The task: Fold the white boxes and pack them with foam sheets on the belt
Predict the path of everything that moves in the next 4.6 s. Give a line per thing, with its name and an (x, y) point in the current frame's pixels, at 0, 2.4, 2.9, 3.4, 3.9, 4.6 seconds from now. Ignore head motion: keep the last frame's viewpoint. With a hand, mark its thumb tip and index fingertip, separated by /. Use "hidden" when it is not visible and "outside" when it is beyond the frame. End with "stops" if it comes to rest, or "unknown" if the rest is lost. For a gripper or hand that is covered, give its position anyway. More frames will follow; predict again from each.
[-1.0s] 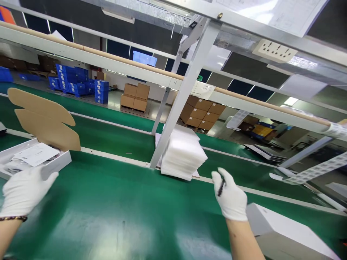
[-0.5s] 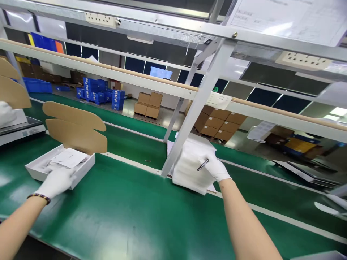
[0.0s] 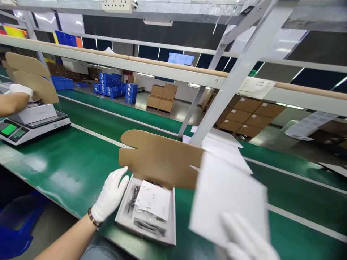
white cardboard box with brown-lined lid: (149, 209) (161, 237) (178, 194) (173, 200) (173, 208) (183, 220)
black marker pen: hidden outside (226, 227) (222, 241) outside (233, 200)
left hand: (127, 181)/(131, 173) (137, 231)/(136, 205) (154, 179)/(153, 175) (151, 175)/(150, 169) (168, 182)/(167, 175) (161, 201)/(173, 197)
right hand: (221, 235)/(218, 228) outside (212, 208)/(214, 219) (207, 207)/(202, 214) (218, 258)/(208, 239) (208, 188)/(216, 204)

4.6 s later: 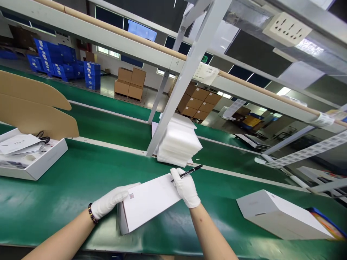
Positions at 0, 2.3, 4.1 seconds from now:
white cardboard box with brown-lined lid: (150, 202) (241, 202) (277, 257)
white cardboard box with brown-lined lid: (30, 155) hidden (120, 209)
closed white cardboard box: (279, 216) (292, 216) (289, 223)
black marker pen: (188, 173) (307, 227) (150, 222)
white foam sheet: hidden (182, 131) (146, 192)
left hand: (128, 193)/(141, 184) (232, 226)/(219, 203) (97, 185)/(110, 184)
right hand: (171, 168)/(177, 179) (295, 209)/(294, 216) (149, 211)/(140, 200)

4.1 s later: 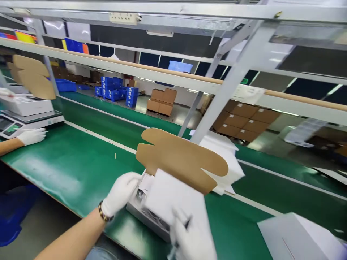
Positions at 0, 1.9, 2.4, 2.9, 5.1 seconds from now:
white cardboard box with brown-lined lid: (157, 206) (169, 217) (169, 219) (167, 216) (164, 202)
black marker pen: (181, 235) (226, 227) (192, 222) (177, 229) hidden
left hand: (138, 182)/(146, 185) (153, 187)/(158, 183) unknown
right hand: (179, 225)/(171, 209) (216, 205)/(199, 210) (181, 211)/(186, 213) (177, 220)/(175, 200) unknown

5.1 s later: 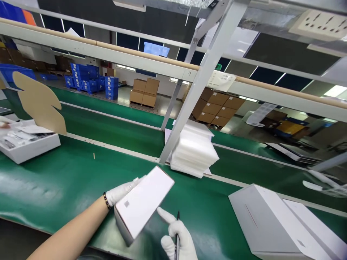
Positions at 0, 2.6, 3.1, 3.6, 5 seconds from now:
white cardboard box with brown-lined lid: (144, 204) (252, 224) stops
white cardboard box with brown-lined lid: (28, 142) (28, 142) outside (100, 197) (135, 222)
black marker pen: hidden (200, 156) (183, 179) (150, 221) hidden
white foam sheet: (196, 143) (196, 140) (176, 157) (141, 186) (144, 196)
left hand: (140, 178)/(151, 179) (117, 185)/(119, 176) (53, 166)/(56, 153) (134, 230)/(143, 204) (108, 139)/(123, 146)

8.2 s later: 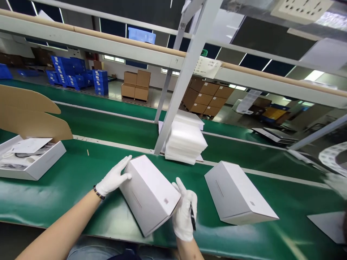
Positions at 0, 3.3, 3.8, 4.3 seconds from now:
white cardboard box with brown-lined lid: (149, 194) hidden hidden (210, 186)
white cardboard box with brown-lined lid: (30, 157) (30, 157) (32, 166) (134, 191)
black marker pen: (192, 215) hidden hidden (138, 201)
white foam sheet: (187, 132) hidden hidden (132, 184)
left hand: (134, 174)/(132, 157) (101, 156)/(99, 150) (56, 172)/(54, 163) unknown

